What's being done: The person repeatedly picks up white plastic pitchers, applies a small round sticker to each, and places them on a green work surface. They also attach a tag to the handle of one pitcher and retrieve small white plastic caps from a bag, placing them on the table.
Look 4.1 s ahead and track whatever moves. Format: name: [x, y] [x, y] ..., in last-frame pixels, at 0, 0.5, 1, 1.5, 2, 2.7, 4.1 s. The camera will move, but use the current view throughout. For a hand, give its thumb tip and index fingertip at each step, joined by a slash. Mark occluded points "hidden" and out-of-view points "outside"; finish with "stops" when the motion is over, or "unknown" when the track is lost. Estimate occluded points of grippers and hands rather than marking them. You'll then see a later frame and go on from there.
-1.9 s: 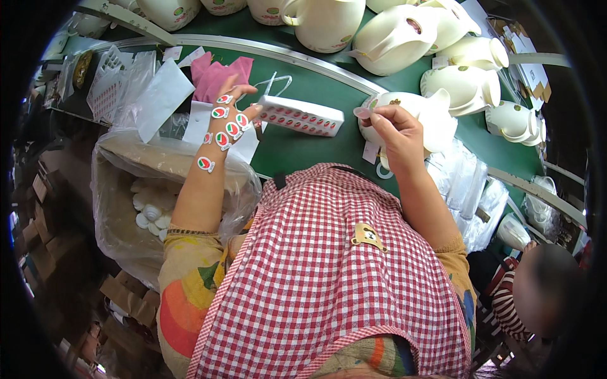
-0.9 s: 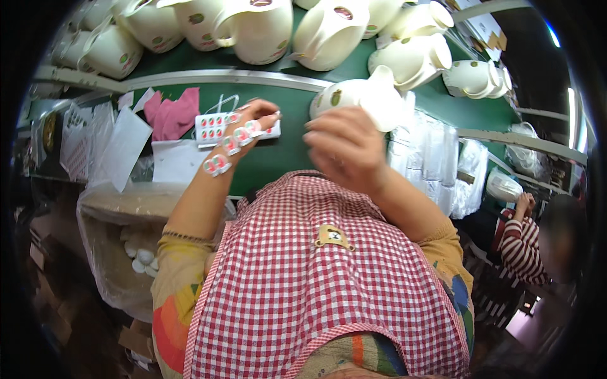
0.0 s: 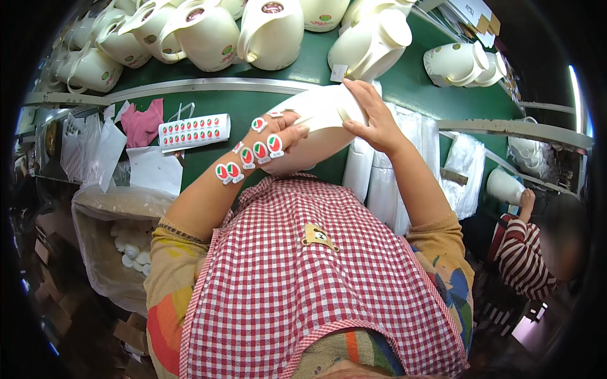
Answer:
white plastic pitcher: [313, 125] [298, 109] [292, 105] [291, 104] [292, 107] [282, 126] [288, 121]
round red and green sticker: hidden hidden hidden hidden hidden [299, 148] [318, 150]
left hand: [306, 127]/[304, 137] [329, 133]/[329, 125] [334, 121]/[338, 114] [330, 124]/[337, 114] [326, 127]/[326, 113] [319, 168]/[326, 158] [287, 84]/[291, 81]
right hand: [344, 124]/[348, 84] [299, 160]/[293, 149] [280, 160]/[274, 154] [280, 154]/[279, 153] [330, 101]/[331, 93] [309, 133]/[305, 137] [323, 147]/[321, 145]

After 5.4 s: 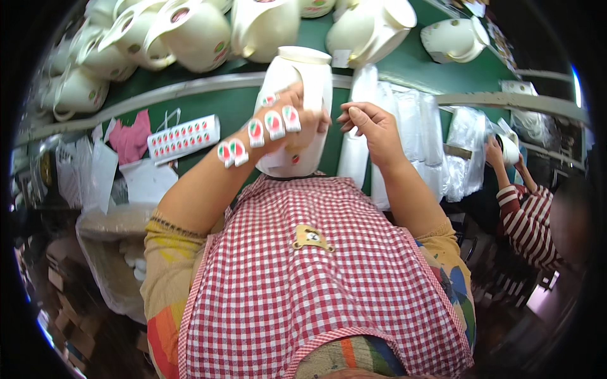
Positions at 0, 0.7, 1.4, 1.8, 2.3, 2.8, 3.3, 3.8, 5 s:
white plastic pitcher: [296, 112] [447, 41] [439, 51] stops
white plastic pitcher: [370, 30] [380, 28] [360, 49] [313, 101] [314, 97] [315, 101] [313, 97] [316, 99] [304, 106]
round red and green sticker: hidden hidden [287, 99] [287, 99] [287, 99] [287, 99] [287, 99] [287, 99] [316, 122]
left hand: [316, 108]/[319, 96] [371, 51]/[366, 44] [361, 69]/[350, 83] [322, 115]/[315, 123] [320, 112]/[317, 117] [325, 116]/[320, 113] [316, 112]/[314, 106] [316, 113]/[309, 122] [336, 142]/[335, 139]
right hand: [338, 128]/[336, 113] [443, 52]/[442, 51] [390, 61]/[408, 16] [360, 112]/[344, 64] [359, 109]/[349, 57] [361, 100]/[368, 56] [371, 73]/[369, 45] [360, 112]/[344, 60] [321, 118]/[323, 118]

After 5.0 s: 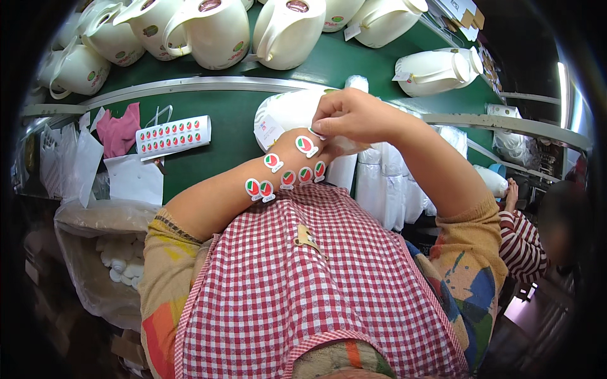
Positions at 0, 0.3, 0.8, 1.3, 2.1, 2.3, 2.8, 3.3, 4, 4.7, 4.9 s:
white plastic pitcher: [299, 116] [304, 105] [327, 112] [330, 111] [424, 80] [500, 63] [443, 17] [445, 29] stops
white plastic pitcher: [387, 19] [387, 19] [387, 19] [387, 19] [387, 19] [387, 19] [400, 16] [426, 27] [338, 130] [326, 139] [328, 137]
round red and green sticker: [315, 132] [321, 95] [331, 155] [326, 145] hidden hidden hidden hidden hidden hidden hidden
left hand: [329, 152]/[328, 150] [338, 124]/[339, 121] [335, 69]/[337, 71] [343, 70]/[344, 73] [406, 143]/[416, 130] [410, 85]/[410, 77] [393, 24]/[376, 13] [422, 40]/[415, 43] [334, 148]/[328, 140] [329, 160]/[321, 153] [327, 154]/[324, 150]
right hand: [319, 128]/[320, 128] [333, 93]/[333, 88] [334, 152]/[332, 153] [327, 144]/[334, 148] [434, 126]/[428, 120] [506, 96]/[503, 91] [447, 24]/[446, 23] [460, 31]/[470, 25] [368, 153]/[381, 102] [375, 159]/[392, 113] [372, 154]/[389, 115]

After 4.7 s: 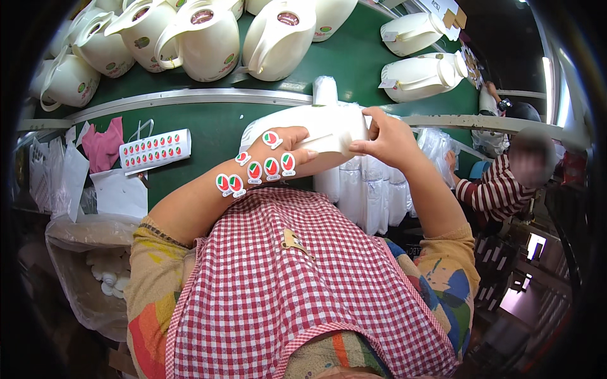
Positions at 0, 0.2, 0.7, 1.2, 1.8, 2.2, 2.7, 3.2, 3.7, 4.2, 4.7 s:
white plastic pitcher: [308, 137] [311, 133] [314, 129] [316, 125] [317, 125] [310, 127] [300, 112] [321, 114] [324, 115] [325, 114] [399, 57]
round red and green sticker: [271, 139] [271, 139] [271, 139] [271, 139] [271, 139] [271, 139] [317, 109] [308, 177] [313, 154] [313, 151] hidden
left hand: [314, 155]/[304, 151] [311, 149]/[307, 148] [312, 146]/[306, 144] [311, 147]/[306, 144] [309, 141]/[304, 139] [331, 156]/[325, 150] [335, 133]/[338, 125] [337, 89]/[335, 90] [341, 87]/[337, 86] [343, 89]/[339, 88] [391, 107]/[383, 98]
right hand: [355, 152]/[366, 111] [352, 145]/[364, 111] [370, 108]/[367, 95] [364, 143]/[361, 98] [347, 140]/[343, 99] [337, 118]/[332, 100] [331, 100]/[332, 95] [321, 167]/[317, 166] [322, 150]/[319, 151] [324, 145]/[339, 134] [407, 77]/[404, 74]

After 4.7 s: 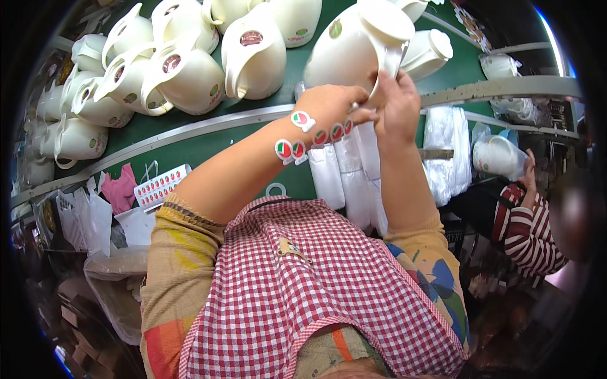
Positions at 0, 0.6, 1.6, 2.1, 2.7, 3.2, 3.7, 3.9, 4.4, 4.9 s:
white plastic pitcher: [358, 49] [410, 57] hidden hidden hidden hidden hidden hidden [411, 60] [411, 60]
white plastic screw cap: hidden hidden [197, 269] [192, 269] [195, 271] [181, 277] [160, 288] [153, 299] [139, 248] [209, 35]
white plastic screw cap: hidden hidden [181, 271] [176, 273] [180, 274] [170, 278] [146, 286] hidden hidden hidden
white plastic screw cap: hidden hidden hidden hidden hidden hidden [211, 271] [179, 285] [176, 161] [289, 29]
left hand: [364, 118]/[357, 105] [131, 263]/[131, 259] [201, 274]/[186, 266] [195, 276]/[184, 265] [198, 277]/[188, 268] [184, 281]/[176, 274] [164, 293]/[153, 287] [158, 304]/[145, 299] [135, 260]/[122, 237] [195, 59]/[205, 34]
right hand: [381, 71]/[377, 66] [379, 39]/[383, 35] [199, 272]/[190, 262] [200, 267]/[187, 264] [209, 267]/[209, 265] [221, 289]/[221, 293] [200, 290]/[197, 289] [169, 298]/[164, 297] [152, 184]/[141, 156] [290, 20]/[289, 6]

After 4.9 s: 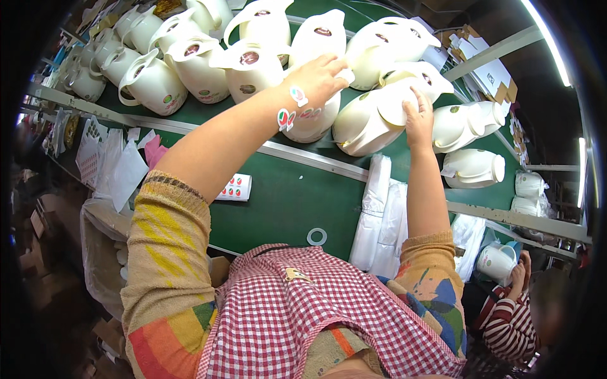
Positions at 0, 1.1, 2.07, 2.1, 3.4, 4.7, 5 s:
white plastic screw cap: [343, 76] hidden hidden hidden [320, 89] hidden hidden
white plastic screw cap: [396, 104] hidden hidden hidden [392, 119] hidden hidden
white plastic screw cap: hidden hidden [160, 266] [153, 267] [345, 23] hidden hidden
white plastic screw cap: hidden hidden [184, 265] [176, 268] [468, 110] hidden hidden
left hand: [326, 90]/[347, 75] [162, 266]/[158, 258] [163, 270]/[156, 260] [155, 271]/[149, 260] [334, 34]/[339, 17] [151, 267]/[148, 264] [163, 272]/[148, 266]
right hand: [408, 101]/[410, 88] [162, 265]/[155, 262] [191, 267]/[181, 254] [183, 270]/[174, 256] [457, 84]/[454, 85] [168, 259]/[160, 251] [174, 253]/[169, 246]

